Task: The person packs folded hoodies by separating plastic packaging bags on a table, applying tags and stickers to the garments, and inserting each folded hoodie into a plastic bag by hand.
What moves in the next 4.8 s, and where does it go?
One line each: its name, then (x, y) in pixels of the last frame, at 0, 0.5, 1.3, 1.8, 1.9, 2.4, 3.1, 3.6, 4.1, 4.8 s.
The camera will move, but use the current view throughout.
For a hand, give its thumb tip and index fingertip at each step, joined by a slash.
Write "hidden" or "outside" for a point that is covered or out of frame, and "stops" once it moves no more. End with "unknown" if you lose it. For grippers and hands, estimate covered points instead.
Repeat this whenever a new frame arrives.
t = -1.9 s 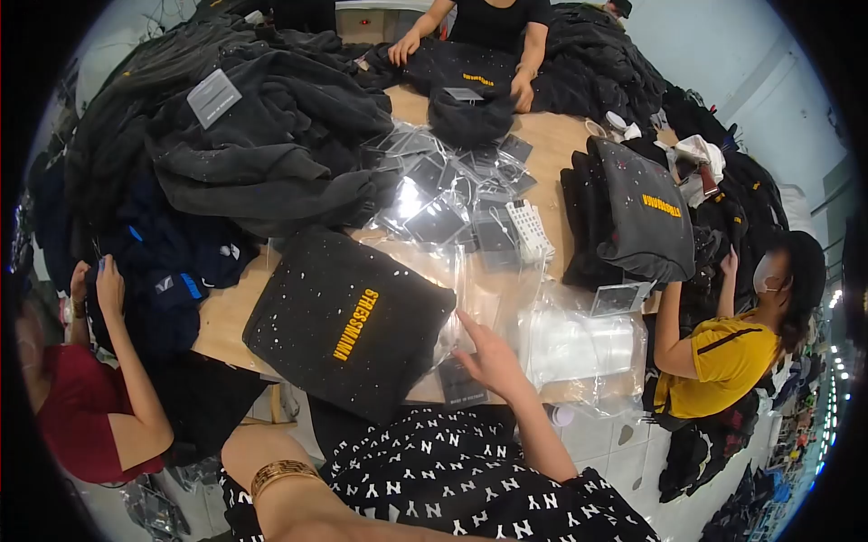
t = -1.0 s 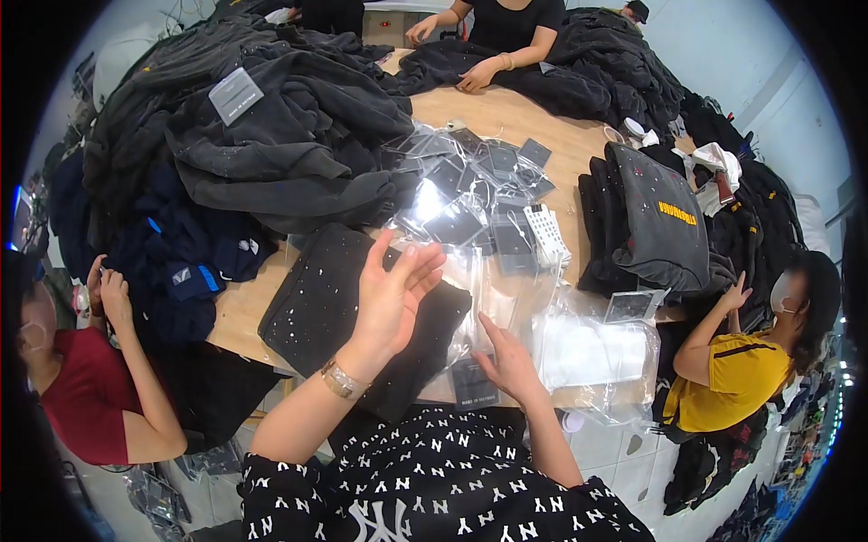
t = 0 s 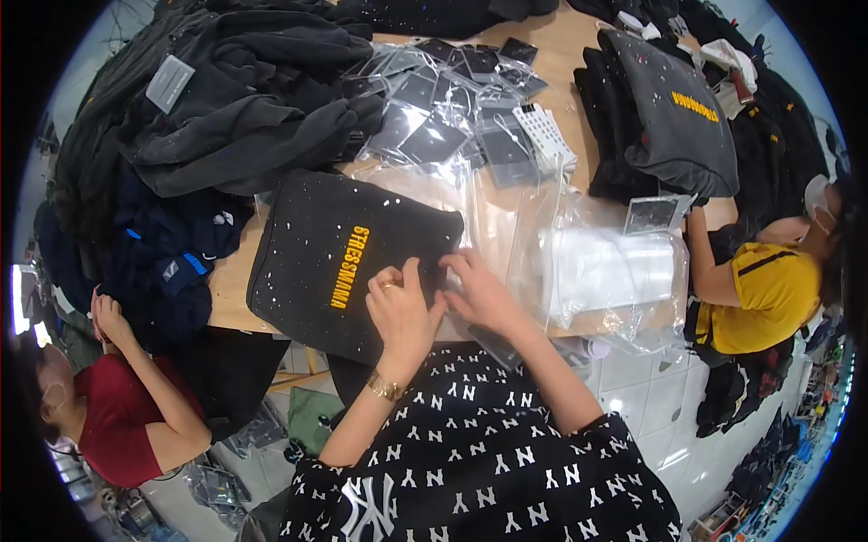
folded black hoodie with yellow lettering: (353, 263) (359, 264) (346, 269) (343, 270) (343, 270) (333, 267) (328, 263) (330, 270) stops
dark hang tag in clear sleeve: (491, 339) (493, 331) (496, 318) (488, 323) (490, 328) (467, 321) (473, 324) stops
left hand: (434, 294)/(414, 264) (425, 306)/(425, 295) (409, 304)/(395, 306) (414, 308)/(409, 295) (414, 312)/(412, 301) (400, 336)/(395, 334) (370, 295)/(354, 264) (358, 288)/(356, 267) (357, 285)/(354, 266) (364, 288)/(358, 265)
right hand: (450, 293)/(446, 264) (436, 306)/(431, 278) (429, 268)/(418, 256) (422, 274)/(409, 257) (423, 289)/(402, 263) (384, 283)/(373, 272) (386, 287)/(374, 271) (402, 347)/(383, 313) (382, 303)/(395, 286) (400, 292)/(404, 276)

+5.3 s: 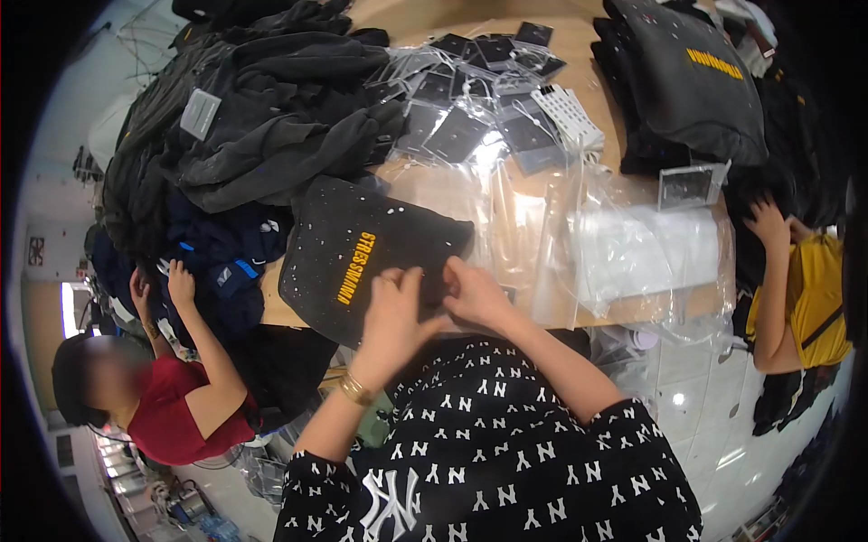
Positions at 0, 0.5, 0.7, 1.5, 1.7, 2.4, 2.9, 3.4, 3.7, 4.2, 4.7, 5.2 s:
dark hang tag in clear sleeve: (496, 301) (473, 297) (483, 302) stops
white sheet of round stickers: (567, 118) (567, 118) (567, 118) (556, 105) (567, 119) (576, 113) (573, 113) (571, 117) (566, 112) (583, 96) (519, 140) (513, 200)
left hand: (438, 321)/(413, 269) (455, 322)/(434, 267) (485, 316)/(468, 265) (550, 292)/(545, 250) (456, 293)/(447, 268) (423, 298)/(417, 282) (430, 292)/(428, 281) (444, 288)/(443, 278) (448, 295)/(445, 284) (436, 294)/(435, 284) (470, 200)/(482, 204) (495, 222)/(505, 225)
right hand: (447, 294)/(451, 276) (489, 306)/(496, 288) (619, 271)/(625, 262) (556, 128)/(562, 102) (587, 109)/(592, 92) (557, 136)/(575, 128) (571, 132)/(576, 132) (562, 144)/(580, 125) (568, 137)/(581, 119) (586, 99)/(577, 88) (510, 160)/(507, 134) (514, 233)/(505, 215)

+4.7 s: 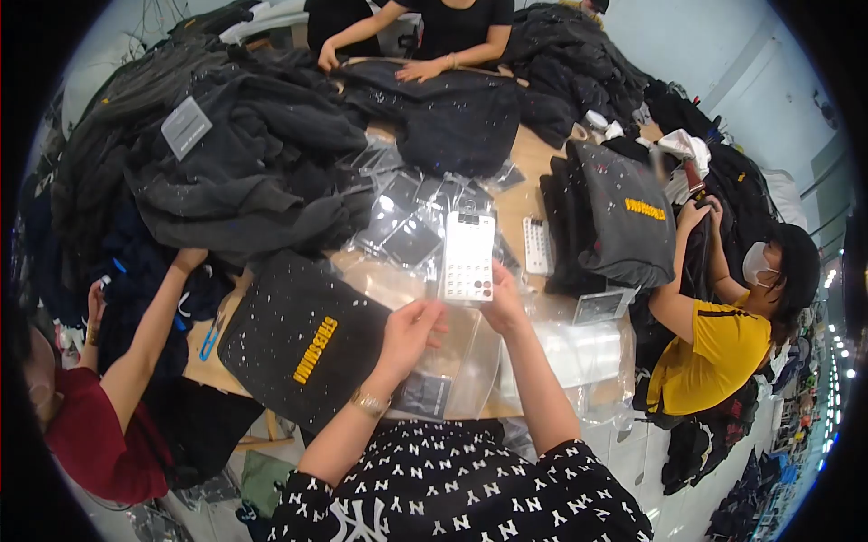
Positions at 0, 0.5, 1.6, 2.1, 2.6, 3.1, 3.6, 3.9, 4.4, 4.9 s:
white sheet of round stickers: (469, 257) (450, 307) (453, 309) (458, 323) (455, 305) (524, 233) stops
left hand: (436, 310)/(442, 313) (440, 327)/(447, 330) (451, 329)/(455, 338) (466, 313)/(437, 282) (479, 287)/(464, 257) (511, 270)/(497, 246) (426, 430)/(428, 396) (414, 424)/(429, 380) (279, 402)/(274, 392) (275, 364)/(294, 355)
right hand: (469, 280)/(468, 255) (459, 338)/(454, 323) (461, 339)/(463, 330) (526, 323)/(520, 319) (565, 347)/(561, 343) (541, 351)/(536, 348) (424, 354)/(424, 351) (430, 349)/(428, 350) stops

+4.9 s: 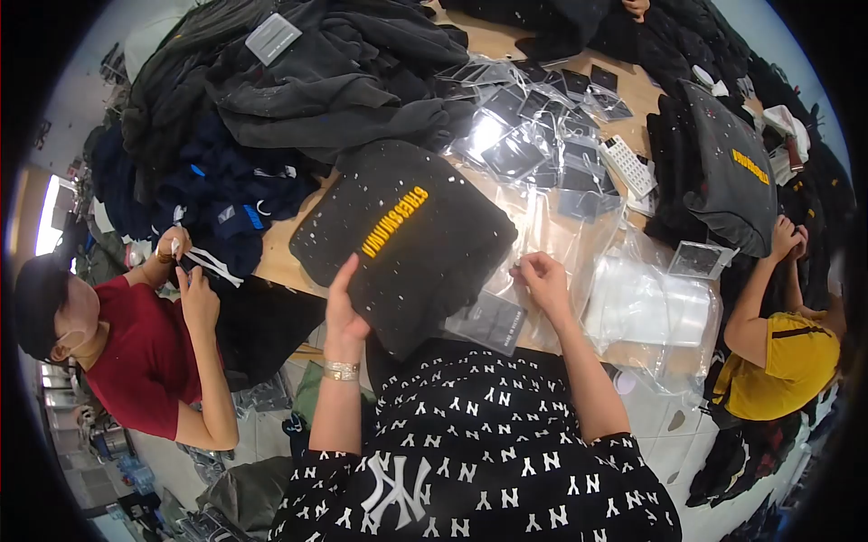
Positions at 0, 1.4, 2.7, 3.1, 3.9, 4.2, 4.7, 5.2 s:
folded black hoodie with yellow lettering: (404, 241) (473, 223) (540, 222) (671, 266) (548, 245) (523, 230) (533, 234) (496, 284)
clear plastic packaging bag: (536, 244) (536, 244) (536, 244) (409, 247) (366, 251) (342, 258) (360, 255) (323, 242)
dark hang tag in clear sleeve: (486, 321) hidden (549, 340) (563, 358) hidden hidden hidden hidden
left hand: (350, 255)/(373, 249) (383, 229)/(409, 220) (527, 262)/(515, 210) (408, 235)/(379, 208) (461, 284)/(461, 282) (448, 293)/(450, 280) (370, 250)/(377, 222) (394, 243)/(401, 203)
right hand: (522, 261)/(518, 263) (582, 194)/(551, 181) (537, 241)/(542, 223) (678, 301)/(642, 281) (574, 263)/(547, 255) (552, 242)/(531, 231) (557, 246)/(517, 243) (510, 307)/(498, 279)

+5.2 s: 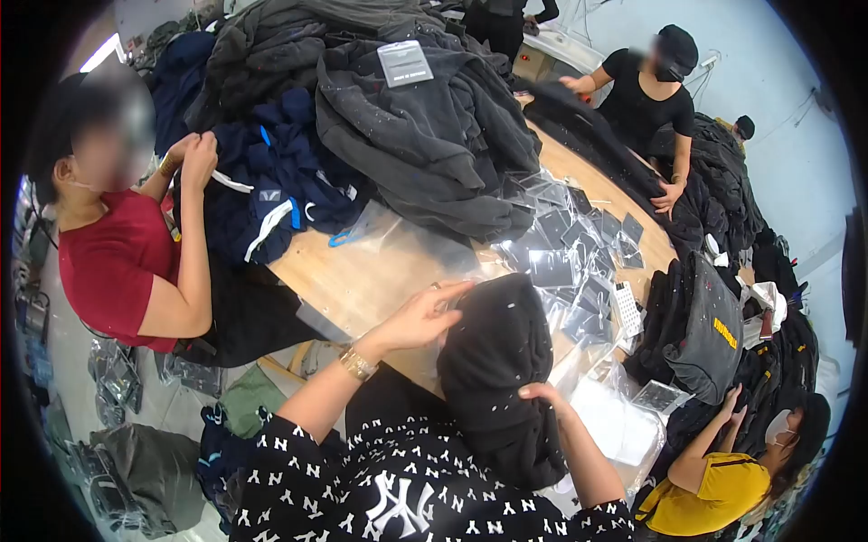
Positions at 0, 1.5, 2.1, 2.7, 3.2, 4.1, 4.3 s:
folded black hoodie with yellow lettering: (499, 373) (526, 377) (554, 358) (571, 309) (517, 301) (555, 284) (537, 288)
clear plastic packaging bag: (400, 285) (571, 335) (598, 252) (720, 317) (653, 325) (633, 297) (635, 319)
left hand: (453, 312)/(468, 280) (557, 316)/(599, 296) (505, 268)/(514, 268) (578, 391)/(571, 362) (565, 423)/(574, 406) (529, 442)/(518, 408) (537, 369)/(537, 357)
right hand: (519, 394)/(506, 370) (500, 410)/(510, 363) (569, 385)/(579, 346) (547, 343)/(578, 297) (497, 353)/(526, 300) (547, 283)/(591, 234) (508, 307)/(528, 247)

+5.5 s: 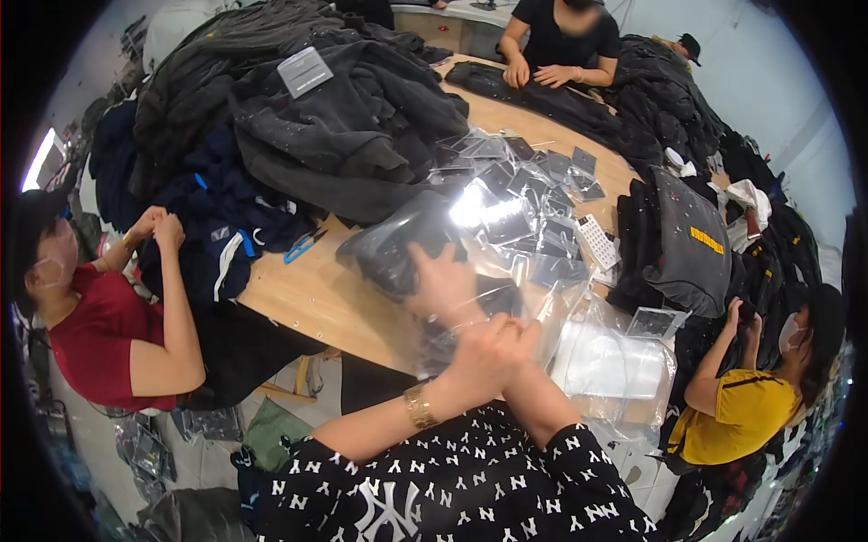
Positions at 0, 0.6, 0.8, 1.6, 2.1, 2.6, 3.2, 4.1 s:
folded black hoodie with yellow lettering: (434, 278) (444, 293) (437, 295) (435, 284) (433, 296) (442, 299) (454, 304) (433, 309)
clear plastic packaging bag: (441, 278) (443, 293) (435, 298) (439, 286) (440, 298) (452, 302) (461, 304) (443, 311)
left hand: (516, 342)/(524, 335) (485, 407)/(461, 401) (427, 339)/(412, 344) (392, 247)/(370, 228) (377, 266)/(352, 268) (424, 207)/(397, 224) (429, 211)/(403, 222) (535, 269)/(515, 271)
right hand: (415, 301)/(416, 245) (417, 289)/(437, 231) (404, 338)/(403, 296) (468, 258)/(470, 237) (458, 293)/(470, 256) (462, 299)/(456, 269) (429, 258)/(457, 232) (442, 352)/(433, 305)

